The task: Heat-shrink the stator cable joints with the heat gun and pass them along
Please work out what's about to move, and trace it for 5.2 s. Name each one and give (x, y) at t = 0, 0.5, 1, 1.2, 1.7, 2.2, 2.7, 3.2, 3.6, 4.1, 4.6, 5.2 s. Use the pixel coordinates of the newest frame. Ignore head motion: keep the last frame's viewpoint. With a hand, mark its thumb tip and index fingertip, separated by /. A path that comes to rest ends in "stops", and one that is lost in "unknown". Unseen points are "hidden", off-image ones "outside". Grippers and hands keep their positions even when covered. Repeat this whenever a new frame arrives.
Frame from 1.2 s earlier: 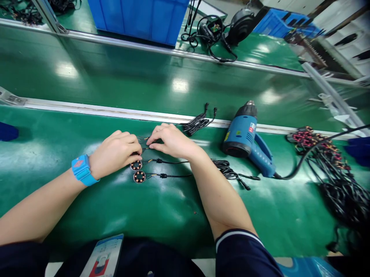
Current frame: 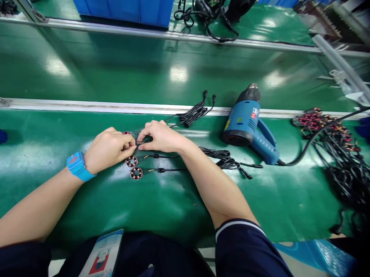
bunch of four stators with black cables: (164, 155) (164, 156) (164, 163) (164, 164) (164, 163) (163, 167) (162, 167) (162, 148) (170, 155) (173, 154) (172, 156) (177, 155)
left hand: (134, 147)/(131, 149) (134, 149)/(131, 151) (136, 162)/(134, 161) (138, 161)/(136, 159) (136, 157)/(133, 160) (136, 162)/(134, 161) (134, 163)/(130, 163) (138, 176)/(143, 181) (138, 173)/(131, 175) (130, 160)/(126, 157) (129, 164)/(127, 161) (145, 180)/(143, 142)
right hand: (139, 148)/(138, 144) (150, 140)/(145, 137) (146, 151)/(149, 154) (141, 155)/(145, 158) (143, 149)/(148, 155) (147, 157)/(144, 160) (146, 157)/(145, 161) (147, 168)/(151, 170) (191, 116)/(178, 113) (209, 128)/(201, 121) (208, 165)/(203, 138) (217, 175)/(201, 151)

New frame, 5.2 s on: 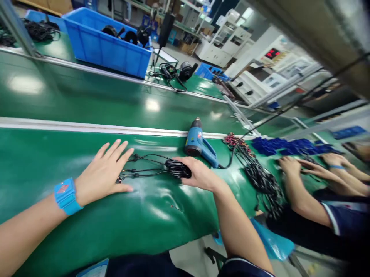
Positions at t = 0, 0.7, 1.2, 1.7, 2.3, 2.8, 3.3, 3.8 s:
bunch of four stators with black cables: (156, 165) (183, 180) (207, 178) (233, 189) (232, 185) (242, 183) (247, 174) (256, 178)
blue heat gun: (198, 142) (198, 142) (198, 142) (206, 146) (193, 134) stops
left hand: (132, 187)/(130, 155) (135, 191)/(143, 163) (136, 187)/(143, 162) (215, 161)/(216, 147) (201, 144)/(202, 136) (198, 145)/(199, 136) (199, 148)/(201, 137) (197, 148)/(198, 138)
right hand: (184, 178)/(173, 160) (220, 201)/(215, 181) (217, 196)/(233, 175) (177, 185)/(176, 167) (183, 169)/(183, 158) (216, 142)/(219, 138) (228, 175)/(232, 179) (224, 159)/(229, 156)

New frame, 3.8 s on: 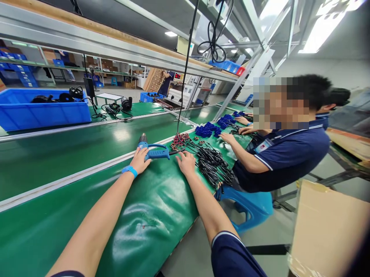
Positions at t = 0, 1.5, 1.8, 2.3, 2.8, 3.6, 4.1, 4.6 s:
copper stator with black cable: hidden (116, 212) (113, 214) (95, 226) (95, 231) (97, 229) stops
blue plastic housing: hidden hidden outside (35, 271) (43, 271) (49, 266) (52, 263) (55, 261)
left hand: (151, 160)/(150, 151) outside outside (55, 276)/(52, 234) (62, 273)/(67, 235) (65, 275)/(58, 243) (64, 274)/(56, 246) (61, 276)/(62, 265)
right hand: (178, 158)/(180, 153) (67, 240)/(58, 239) (73, 245)/(68, 245) (78, 243)/(62, 250) (74, 255)/(62, 260) (63, 267)/(61, 249) (63, 269)/(63, 248) outside/(63, 252)

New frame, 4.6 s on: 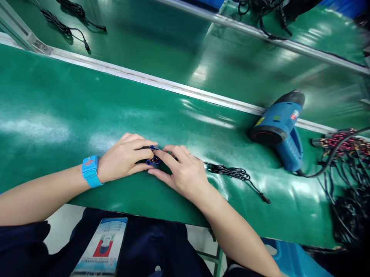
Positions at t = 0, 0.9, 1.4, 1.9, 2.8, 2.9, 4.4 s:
copper stator with black cable: (191, 163) (190, 162) (185, 162) (179, 165) (180, 168) stops
blue plastic housing: (153, 156) (149, 164) (147, 159) (143, 154) (140, 151) stops
left hand: (151, 167)/(152, 160) (150, 175)/(155, 164) (154, 172)/(152, 156) (154, 159)/(142, 149) (142, 154)/(140, 145) (143, 155)/(140, 144) (134, 151)/(125, 144)
right hand: (149, 171)/(156, 153) (174, 161)/(170, 154) (170, 160)/(168, 156) (155, 163)/(148, 157) (151, 160)/(145, 154) (149, 160)/(144, 153) (163, 158)/(170, 144)

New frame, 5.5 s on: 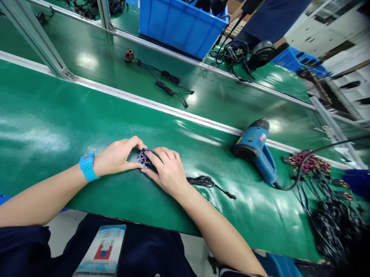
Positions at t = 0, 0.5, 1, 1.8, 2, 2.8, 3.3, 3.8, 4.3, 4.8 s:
pair of stators with black cables: (157, 75) (157, 75) (165, 79) (169, 82) (176, 82) (225, 118) (239, 119) (209, 124) (197, 119) (196, 123)
left hand: (143, 164)/(141, 150) (134, 141)/(135, 135) (137, 145)/(139, 139) (138, 144)/(138, 138) (138, 144)/(137, 136) (181, 101)/(179, 97) (182, 102)/(178, 99) (152, 144)/(144, 140) (153, 140)/(145, 141) (148, 133)/(151, 132)
right hand: (142, 169)/(146, 152) (173, 131)/(176, 119) (174, 92)/(187, 76) (184, 98)/(183, 88) (185, 104)/(182, 96) (221, 148)/(224, 149) (227, 153)/(232, 153) (221, 157)/(225, 157) (221, 157)/(227, 158) (162, 137)/(158, 121)

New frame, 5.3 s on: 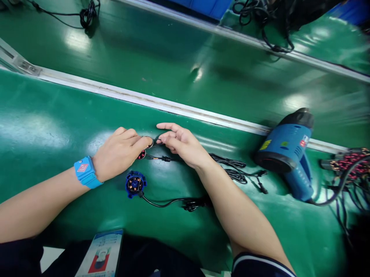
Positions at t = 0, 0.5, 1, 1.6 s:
left hand: (143, 146)/(148, 145) (151, 146)/(147, 147) (146, 154)/(145, 149) (146, 159)/(144, 159)
right hand: (161, 139)/(157, 127) (160, 154)/(154, 129) (170, 152)/(166, 146) (162, 166)/(162, 160)

